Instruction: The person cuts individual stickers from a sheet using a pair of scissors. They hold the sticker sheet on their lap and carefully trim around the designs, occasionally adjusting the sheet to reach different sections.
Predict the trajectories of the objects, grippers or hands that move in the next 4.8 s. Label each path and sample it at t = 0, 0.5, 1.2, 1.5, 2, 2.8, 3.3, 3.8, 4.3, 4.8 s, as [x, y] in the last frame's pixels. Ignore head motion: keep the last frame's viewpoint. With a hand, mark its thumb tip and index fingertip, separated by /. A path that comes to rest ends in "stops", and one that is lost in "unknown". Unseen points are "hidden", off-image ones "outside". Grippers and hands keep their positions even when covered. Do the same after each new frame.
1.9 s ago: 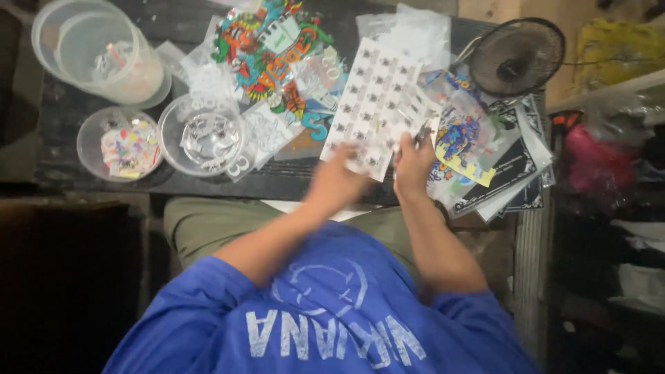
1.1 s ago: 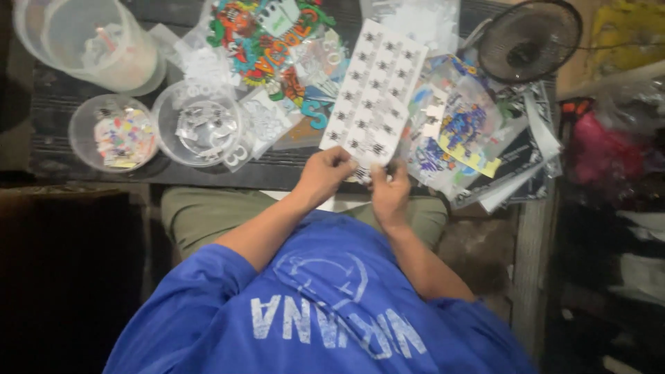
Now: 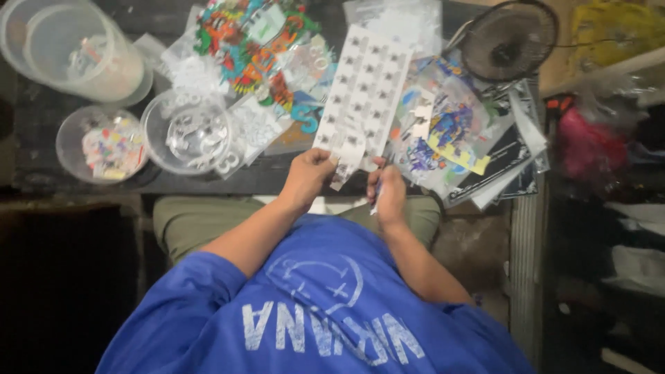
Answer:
small scissors (thread snips): [378, 187] [365, 189] [364, 203] [362, 206] [389, 167] [367, 203] [358, 208] [362, 208] [358, 214] [365, 207]
white sticker strip with yellow backing: [353, 133] [348, 132] [359, 131] [354, 139] [350, 137] [355, 142] [351, 151] stops
small black-and-white sticker: [339, 180] [343, 169] [353, 175] [347, 176] [340, 172] [345, 177] [343, 180] [346, 184] [347, 188] [342, 186]
left hand: [336, 163]/[337, 163] [335, 162]/[338, 160] [350, 168]/[351, 170] [340, 167]/[343, 166] [335, 161]/[335, 158] [337, 166]/[341, 160] [344, 170]/[346, 168] [342, 174]/[343, 171] [342, 175]/[342, 172] [336, 172]/[337, 171]
right hand: [389, 167]/[372, 167] [369, 176]/[349, 183] [363, 181]/[352, 192] [359, 186]/[345, 196] [397, 162]/[373, 151] [364, 184]/[353, 196] [354, 185]/[345, 198] [359, 187]/[349, 200] [357, 189]/[341, 201] [366, 191]/[350, 199]

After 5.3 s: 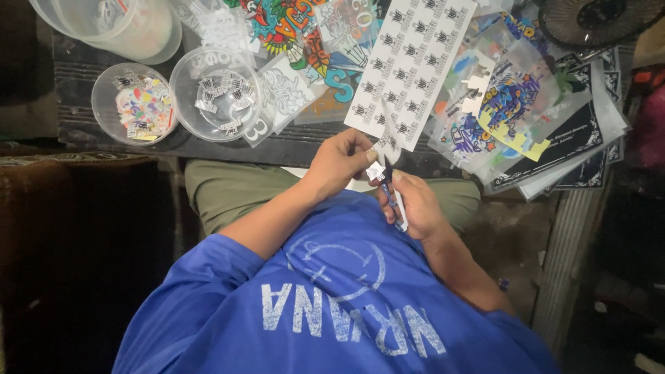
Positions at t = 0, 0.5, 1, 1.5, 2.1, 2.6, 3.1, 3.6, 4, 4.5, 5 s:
white sticker strip with yellow backing: [390, 130] [397, 128] [396, 129] [404, 127] [412, 131] [401, 139] [402, 141] [401, 142] stops
small black-and-white sticker: [376, 171] [379, 172] [381, 175] [380, 180] stops
left hand: [372, 157]/[373, 154] [374, 158]/[375, 160] [376, 158]/[379, 160] [379, 163]/[379, 161] [381, 165]/[382, 164] [379, 168]/[382, 167] [378, 170]/[380, 171] [377, 171]/[379, 170] [374, 169]/[378, 167] stops
right hand: [394, 174]/[377, 184] [389, 173]/[376, 184] [389, 174]/[376, 188] [394, 178]/[377, 192] [391, 182]/[380, 200] [391, 182]/[381, 202] [393, 185]/[381, 201] stops

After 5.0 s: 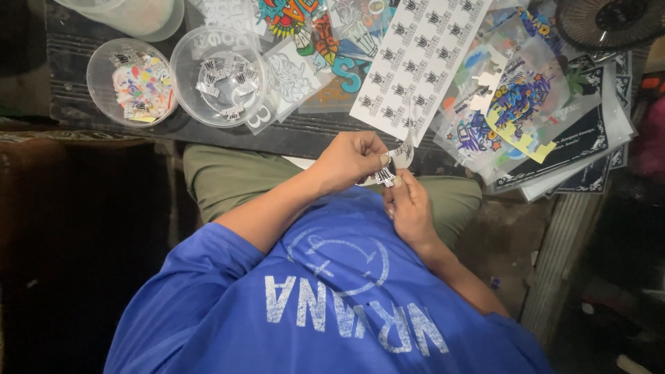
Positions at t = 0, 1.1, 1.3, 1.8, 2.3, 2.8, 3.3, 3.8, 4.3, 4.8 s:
white sticker strip with yellow backing: [407, 140] [404, 123] [410, 122] [417, 134] [415, 138] [412, 146] [404, 140] [394, 136] [392, 127] [391, 122]
small black-and-white sticker: [384, 177] [377, 174] [374, 168] [372, 169] [370, 170] [369, 171] [365, 176] [366, 174] [371, 175] [375, 176]

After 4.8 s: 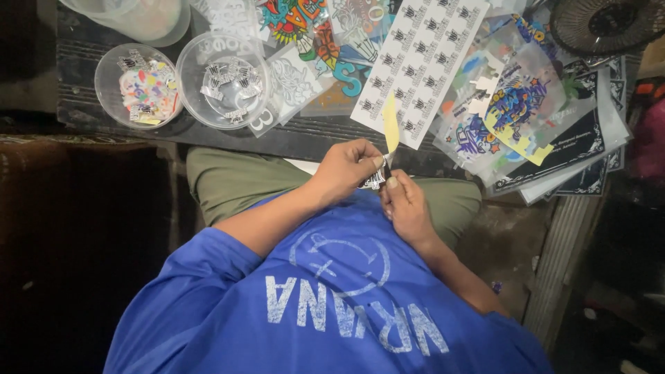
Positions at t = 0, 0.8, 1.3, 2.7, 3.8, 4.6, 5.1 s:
small scissors (thread snips): [388, 175] [389, 172] [388, 172] [387, 168] [380, 141] [420, 164] [440, 165]
white sticker strip with yellow backing: [391, 125] [388, 118] [383, 115] [389, 111] [385, 55] [407, 105] [407, 105]
small black-and-white sticker: [375, 178] [378, 175] [378, 174] [377, 172] [374, 135] [314, 102] [267, 78]
left hand: [375, 162]/[379, 162] [377, 158]/[381, 159] [378, 158]/[382, 158] [379, 156]/[382, 155] [374, 120]/[375, 121] [307, 100]/[305, 92] [269, 80]/[257, 65]
right hand: [392, 176]/[381, 192] [393, 173]/[378, 187] [392, 173]/[379, 186] [394, 170]/[380, 184] [382, 129]/[376, 148] [420, 145]/[417, 149] [436, 160]/[442, 157]

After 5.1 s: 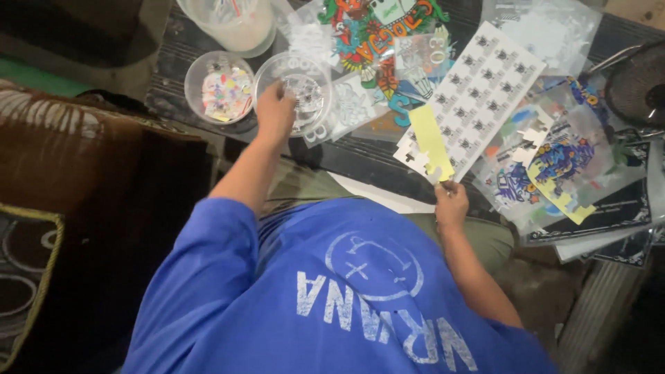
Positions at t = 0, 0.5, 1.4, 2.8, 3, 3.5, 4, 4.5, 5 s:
small scissors (thread snips): [445, 189] [427, 179] [380, 166] [407, 185] [409, 180] [419, 176] [402, 188] [418, 194] [412, 192]
white sticker strip with yellow backing: [428, 143] [428, 143] [387, 132] [351, 151] [356, 149] [376, 159] [365, 160] [345, 151] [354, 152]
left hand: [292, 96]/[281, 82] [376, 178]/[382, 166] [368, 142]/[372, 118] [363, 144]/[366, 116] [366, 144]/[367, 127] [355, 161]/[352, 152] [342, 158]/[342, 156] [318, 159]/[322, 149] [324, 152]/[326, 144]
right hand: [441, 184]/[447, 182] [434, 173]/[427, 172] [395, 134]/[379, 135] [417, 169]/[401, 167] [401, 170]/[398, 161] [422, 161]/[413, 139] [402, 173]/[398, 160] [414, 180]/[415, 170] [412, 175]/[409, 166]

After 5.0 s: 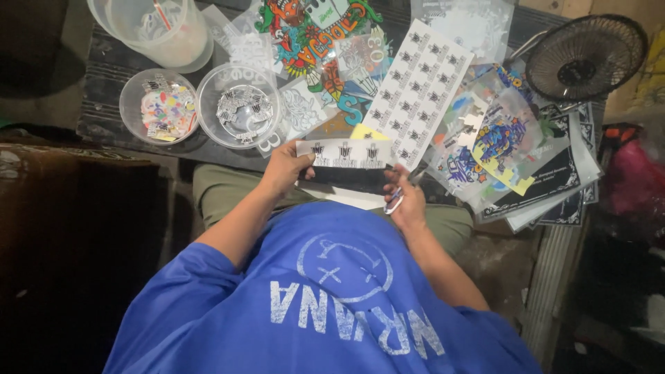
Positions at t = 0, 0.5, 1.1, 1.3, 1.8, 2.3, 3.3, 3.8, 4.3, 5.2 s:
small scissors (thread snips): [402, 193] [402, 173] [409, 168] [404, 178] [399, 172] [413, 182] [381, 200] [389, 198] [397, 195] [393, 183]
white sticker strip with yellow backing: [345, 154] [349, 163] [356, 158] [349, 160] [335, 149] [332, 124] [316, 134] [317, 134] [330, 138] [334, 144]
left hand: [314, 157]/[316, 149] [318, 154]/[320, 150] [316, 145]/[317, 154] [309, 141]/[310, 153] [355, 176]/[353, 176] [363, 139]/[361, 152] [341, 143]/[343, 161] [338, 140]/[342, 158] [329, 139]/[352, 147] [361, 148]/[351, 189]
right hand: [401, 177]/[397, 167] [386, 172]/[385, 159] [400, 163]/[401, 169] [390, 175]/[392, 175] [380, 175]/[380, 177] [403, 169]/[396, 160] [383, 188]/[375, 192] [404, 182]/[396, 186] [405, 181]/[393, 183] [384, 177]/[369, 169]

